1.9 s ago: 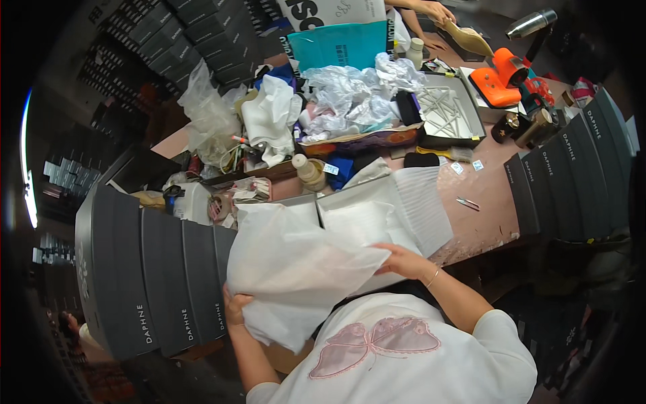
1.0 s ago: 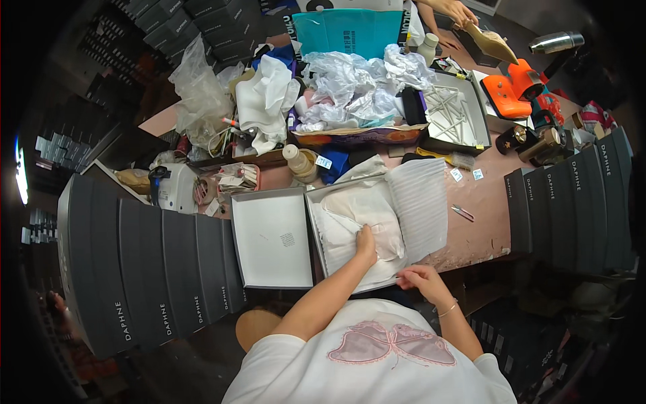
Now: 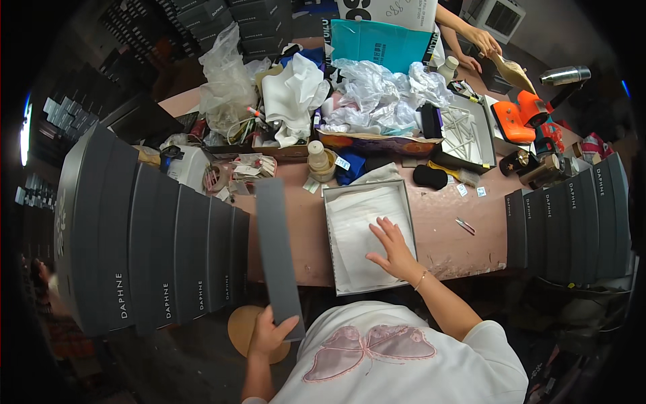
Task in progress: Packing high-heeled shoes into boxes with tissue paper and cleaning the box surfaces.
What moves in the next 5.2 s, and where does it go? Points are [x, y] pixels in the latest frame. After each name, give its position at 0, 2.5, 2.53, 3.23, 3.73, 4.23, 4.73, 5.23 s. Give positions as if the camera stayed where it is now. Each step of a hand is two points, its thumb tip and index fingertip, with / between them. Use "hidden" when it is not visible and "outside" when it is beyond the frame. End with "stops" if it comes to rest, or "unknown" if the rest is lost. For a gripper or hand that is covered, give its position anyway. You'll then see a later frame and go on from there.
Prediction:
gray shoe box lid with white logo: [65, 230] [65, 230] [65, 230] [65, 230] [86, 239] [340, 258] [340, 260] [343, 262]
gray shoe box base: [106, 237] [106, 237] [106, 237] [106, 237] [150, 269] [340, 267] stops
left hand: [296, 317]/[293, 300] [388, 332]/[374, 320] [386, 335]/[372, 323] [88, 341]/[85, 330] [80, 319]/[74, 288] [294, 290]/[294, 269] [289, 265]/[289, 258] [309, 271]/[297, 261]
right hand: [368, 258]/[373, 225] [460, 225]/[465, 222] [456, 225]/[460, 221] [289, 247]/[270, 210] [142, 166]/[145, 190] [384, 270]/[377, 254] [383, 211]/[381, 201] [353, 160]/[356, 152]

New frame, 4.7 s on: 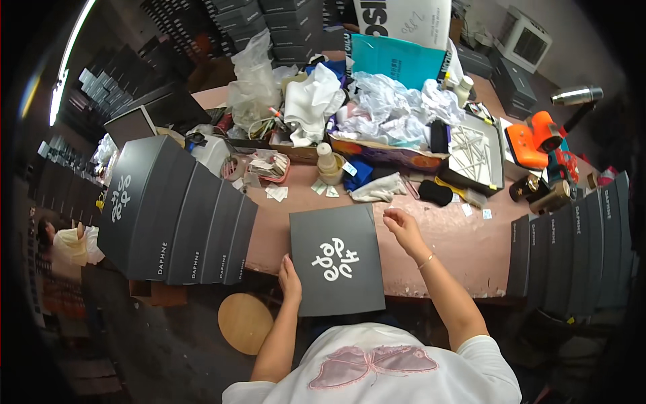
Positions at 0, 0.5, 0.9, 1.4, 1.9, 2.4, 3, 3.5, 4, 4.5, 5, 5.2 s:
gray shoe box lid with white logo: [336, 261] [337, 262] [337, 262] [337, 262] [337, 262] [337, 262] [341, 255] [361, 260] [354, 243] [273, 223] [228, 233] [228, 233]
gray shoe box base: [336, 265] [338, 264] [338, 264] [338, 264] [338, 264] [338, 264] [343, 259] [363, 264] [359, 260] [360, 253] stops
blue cloth: [358, 172] [359, 180] [381, 209] [323, 226] [370, 230] [380, 242] [361, 182] stops
ribbed white foam sheet: hidden hidden hidden hidden hidden hidden hidden hidden hidden [356, 248] [269, 233] [276, 237]
white tissue shoe bag: hidden hidden hidden hidden hidden hidden hidden hidden hidden hidden [343, 255] [341, 241]
left hand: [288, 257]/[289, 252] [305, 265]/[296, 255] [288, 259]/[289, 252] [304, 278]/[306, 269] [307, 275]/[305, 263] [304, 275]/[302, 269] [306, 272]/[311, 274] [301, 254]/[317, 267] [304, 251]/[305, 245] [277, 263]/[268, 226] [356, 320]/[367, 306] [320, 257]/[317, 241]
right hand: [385, 220]/[385, 212] [366, 171]/[370, 164] [391, 207]/[389, 194] [313, 215]/[309, 200] [365, 229]/[372, 208] [363, 241]/[368, 227] [381, 255]/[391, 252] [412, 264]/[404, 281] [412, 260]/[396, 261] [329, 301]/[333, 272] [284, 281]/[282, 267] [333, 276]/[337, 260]

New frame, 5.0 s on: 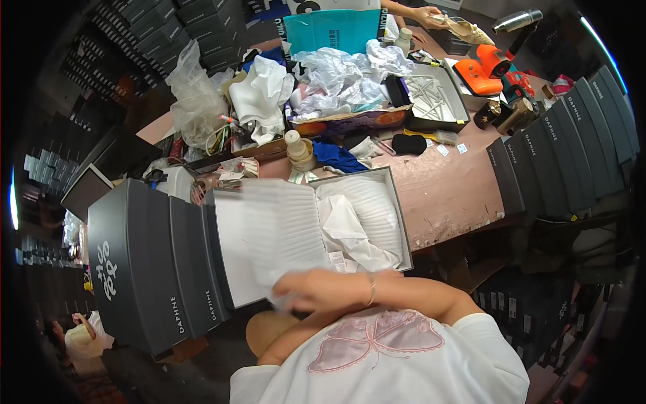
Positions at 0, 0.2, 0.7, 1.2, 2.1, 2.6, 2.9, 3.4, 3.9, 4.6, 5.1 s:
ribbed white foam sheet: [278, 240] [279, 242] [349, 208] stops
cream satin high-heeled shoe: [353, 234] [353, 234] [336, 224] [340, 233] [391, 195] [359, 260] [350, 261] [355, 235] [354, 246] [295, 244] [294, 239]
white tissue shoe bag: [353, 232] [343, 221] [342, 220] [355, 225] [338, 224] [313, 233] [290, 243] [256, 228] stops
white shoe support stick: hidden hidden hidden hidden hidden hidden hidden [364, 240] [337, 245] [394, 234] hidden
left hand: [386, 289]/[391, 272] [325, 245]/[315, 231] [330, 243]/[313, 226] [310, 211]/[318, 198] [294, 235]/[309, 218] [262, 215]/[279, 205] [193, 231]/[235, 222] [317, 251]/[304, 231] [311, 238]/[335, 227] [267, 230]/[284, 228] [268, 238]/[284, 235]
right hand: [308, 282]/[300, 269] [348, 257]/[344, 240] [369, 249]/[370, 238] [394, 236]/[384, 224] [334, 267]/[327, 259] [374, 258]/[371, 237] [350, 255]/[347, 242] [364, 236]/[362, 229] [346, 254]/[345, 236] [397, 243]/[397, 244] [374, 185]/[379, 166]

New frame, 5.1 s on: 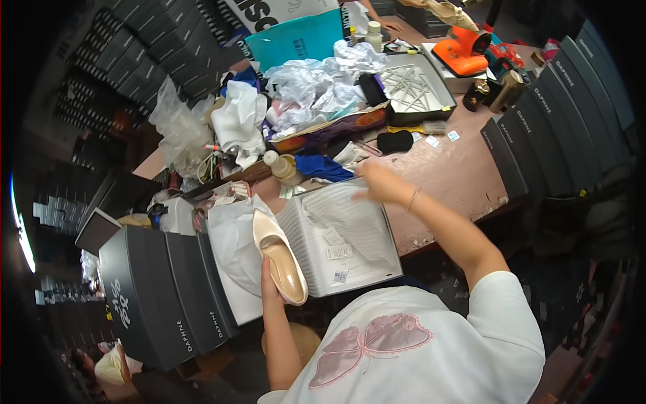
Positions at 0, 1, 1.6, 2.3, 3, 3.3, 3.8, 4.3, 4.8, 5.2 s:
cream satin high-heeled shoe: [280, 258] [329, 278] [321, 278] [315, 279] [336, 280] [356, 311] [342, 302] [348, 279] [342, 285] [337, 285]
white toe shaper insert: [270, 241] [318, 257] [307, 259] [315, 269] [329, 260] [338, 255] stops
left hand: [263, 256]/[280, 250] [294, 270]/[327, 259] [285, 270]/[315, 259] [284, 274]/[309, 263] [320, 323]/[284, 260] [345, 366]/[310, 319] [321, 341]/[302, 279] [302, 228]/[319, 233] [298, 236]/[314, 239] [291, 239]/[308, 243]
right hand: [360, 191]/[363, 170] [319, 270]/[319, 265] [320, 268]/[319, 258] [335, 276]/[334, 268] [330, 296]/[311, 242] [370, 360]/[323, 327] [351, 330]/[317, 287] [338, 278]/[331, 259] [324, 275]/[324, 260] [336, 307]/[331, 291]

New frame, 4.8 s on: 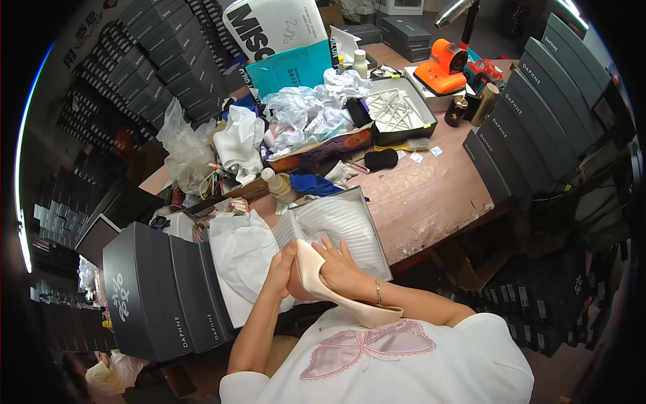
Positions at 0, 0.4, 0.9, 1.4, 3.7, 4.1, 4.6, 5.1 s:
cream satin high-heeled shoe: [333, 288] [329, 285] [316, 291] [296, 305] [312, 286] [305, 299] [310, 290] [298, 296]
white toe shaper insert: [326, 253] [326, 253] [326, 253] [333, 240] [295, 272] [289, 285] [292, 281] [277, 281]
left hand: [291, 241]/[306, 246] [284, 243]/[300, 249] [273, 289]/[294, 276] [258, 298]/[293, 284] [276, 283]/[302, 269] [270, 294]/[304, 281] [275, 287]/[305, 275] [266, 292]/[296, 281]
right hand: [316, 279]/[316, 266] [326, 300]/[322, 290] [295, 297]/[304, 292] [340, 255]/[329, 248] [311, 290]/[309, 287] [322, 262]/[315, 245] [326, 263]/[322, 254] [332, 279]/[320, 261]

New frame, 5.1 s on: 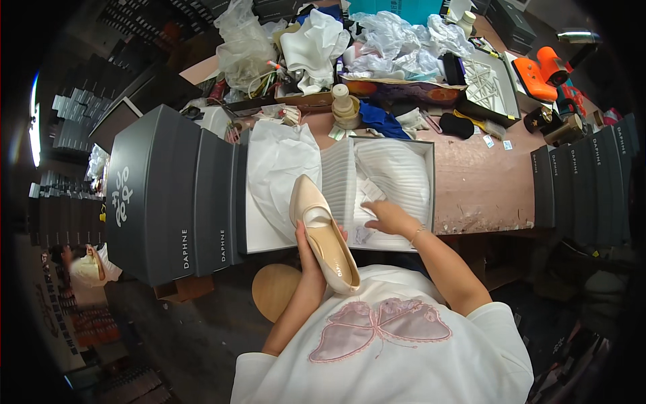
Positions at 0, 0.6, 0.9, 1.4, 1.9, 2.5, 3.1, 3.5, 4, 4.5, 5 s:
ribbed white foam sheet: [384, 177] [384, 177] [384, 177] [384, 177] [392, 179] [434, 194] [465, 183] stops
cream satin high-heeled shoe: [325, 235] [340, 228] [343, 225] [361, 231] [302, 192] [319, 198] stops
cream satin high-heeled shoe: hidden hidden hidden hidden hidden [373, 178] [391, 155] [370, 166] [438, 199] [479, 157] [377, 190]
white tissue shoe bag: hidden hidden hidden hidden hidden [373, 178] [391, 155] [387, 199] [381, 213] [402, 200] [414, 172]
white toe shaper insert: [317, 216] [332, 208] [336, 211] hidden hidden hidden hidden hidden hidden hidden hidden
left hand: [295, 222]/[332, 220] [309, 212]/[346, 215] [317, 214]/[339, 212] [333, 217]/[364, 214] [324, 187]/[299, 169] [455, 268]/[465, 251] [392, 209]/[405, 201] [344, 240]/[352, 200] [306, 203]/[316, 198] [404, 228]/[404, 218] [354, 193]/[383, 182]
right hand: [366, 229]/[359, 205] [363, 226]/[368, 216] [367, 225]/[367, 215] [355, 209]/[349, 178] [404, 204]/[408, 179] [397, 198]/[393, 177] [412, 167]/[408, 154] [419, 225]/[417, 213] [468, 196]/[455, 185] [507, 194]/[506, 181] [400, 220]/[399, 214]

